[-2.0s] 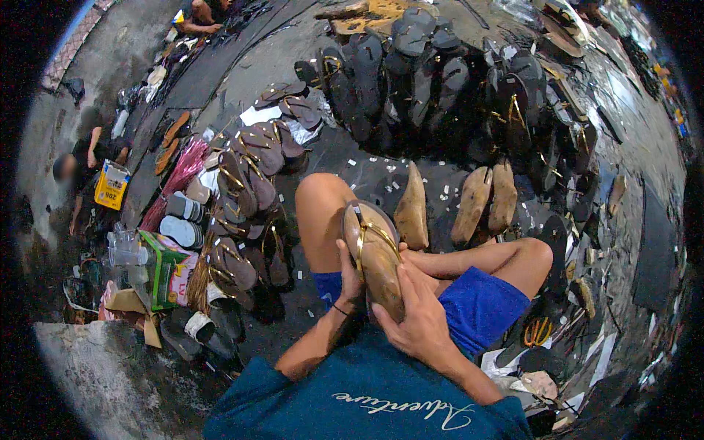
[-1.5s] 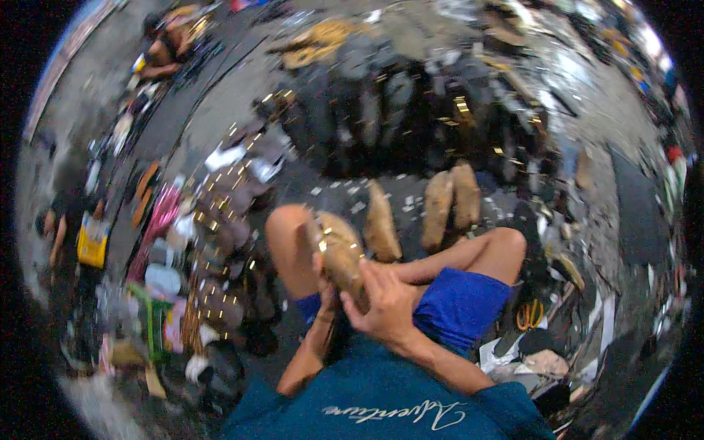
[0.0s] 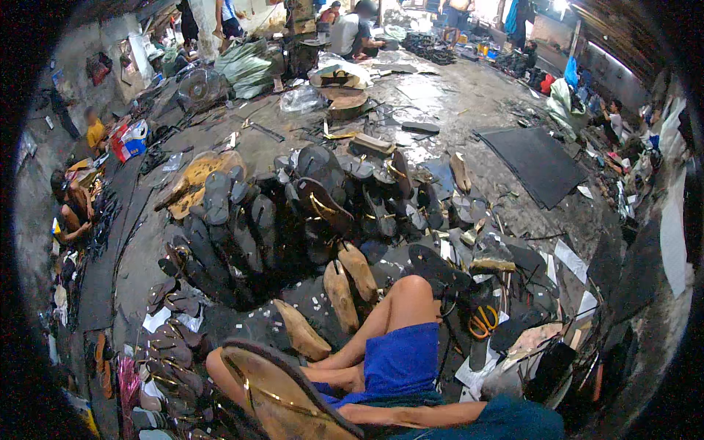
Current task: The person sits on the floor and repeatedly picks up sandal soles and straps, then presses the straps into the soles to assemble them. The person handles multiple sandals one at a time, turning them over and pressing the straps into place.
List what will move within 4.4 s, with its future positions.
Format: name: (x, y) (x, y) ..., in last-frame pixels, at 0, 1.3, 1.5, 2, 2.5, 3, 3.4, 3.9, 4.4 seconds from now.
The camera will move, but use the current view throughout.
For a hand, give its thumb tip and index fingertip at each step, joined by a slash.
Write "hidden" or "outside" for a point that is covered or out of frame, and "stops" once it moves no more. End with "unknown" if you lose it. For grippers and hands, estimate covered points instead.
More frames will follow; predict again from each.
brown sandal with gold straps: (280, 387) (350, 376) (364, 358) (325, 361) (271, 343) (269, 343) (318, 349) (233, 330) (243, 320)
wooden shoe last: (280, 398) (383, 387) (390, 368) (344, 354) (305, 339) (314, 317) (308, 307) stops
left hand: (283, 384)/(280, 375) (344, 429)/outside (335, 400)/(354, 391) (318, 401)/(306, 387) (256, 346)/(282, 323) (232, 330)/(259, 315) (290, 332)/(316, 326) (239, 331)/(245, 303) (260, 326)/(264, 319)
right hand: (331, 414)/(324, 416) (403, 406)/(365, 389) (396, 402)/(350, 365) (323, 399)/(324, 365) (323, 374)/(326, 341) (330, 335)/(331, 314) (296, 314)/(295, 306) (301, 361)/(298, 347) (289, 339)/(289, 328)

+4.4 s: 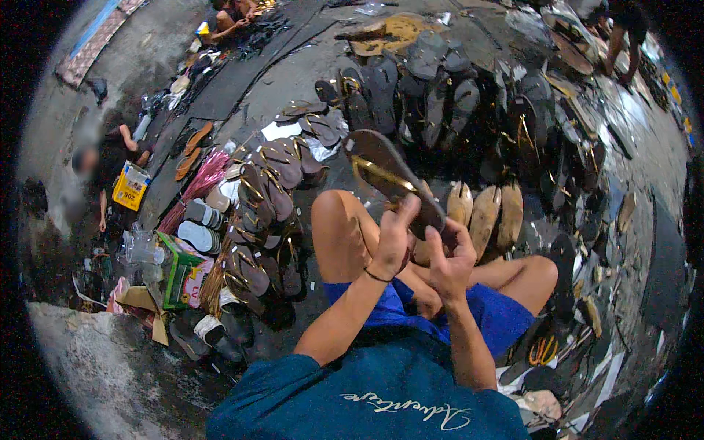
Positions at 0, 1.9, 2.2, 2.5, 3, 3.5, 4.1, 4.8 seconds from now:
brown sandal with gold straps: hidden (469, 240) (405, 322) (401, 329) (401, 330) (401, 286) (388, 268) (367, 269)
wooden shoe last: (436, 218) (436, 218) (436, 218) (436, 218) (436, 218) (436, 218) (442, 216) (385, 259)
left hand: (407, 200)/(411, 196) (406, 269)/(409, 241) (387, 331)/(418, 297) (390, 337)/(408, 306) (387, 335)/(401, 318) (401, 298)/(411, 279) (387, 269)/(399, 252) (345, 264)/(378, 253)
right hand: (428, 233)/(435, 223) (502, 230)/(498, 218) (420, 334)/(427, 300) (417, 344)/(419, 310) (415, 346)/(414, 321) (456, 222)/(475, 206) (418, 239)/(428, 214) (386, 300)/(404, 271)

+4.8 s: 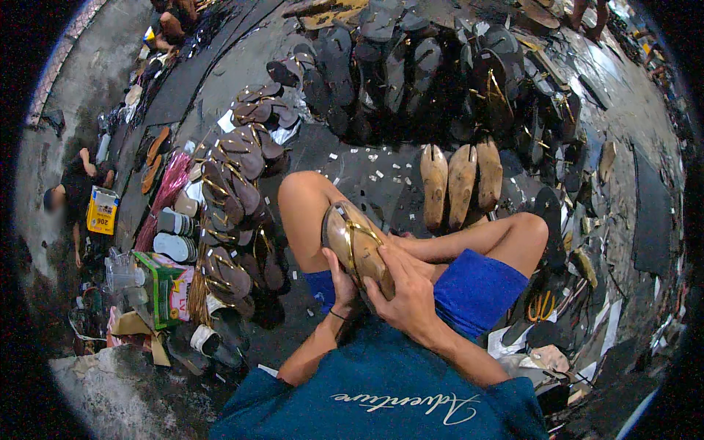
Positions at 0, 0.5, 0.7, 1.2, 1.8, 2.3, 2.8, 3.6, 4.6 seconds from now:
brown sandal with gold straps: (347, 251) (348, 231) (365, 209) (362, 218) (386, 277) (348, 225) (410, 261) (482, 281) (365, 216)
wooden shoe last: (361, 249) (363, 231) (380, 215) (383, 223) (378, 287) (376, 247) (443, 292) (506, 315) (403, 223)
left hand: (322, 249)/(355, 231) (335, 235)/(359, 215) (376, 241)/(362, 203) (363, 230)/(375, 210) (354, 277)/(367, 274) (331, 210)/(339, 204) (374, 239)/(374, 227) (416, 319)/(430, 299) (336, 200)/(372, 190)
right hand: (372, 282)/(386, 248) (369, 264)/(385, 231) (386, 261)/(402, 224) (384, 289)/(407, 236) (401, 310)/(379, 303) (405, 312)/(411, 266) (430, 296)/(402, 294) (479, 372)/(459, 298) (402, 268)/(420, 227)

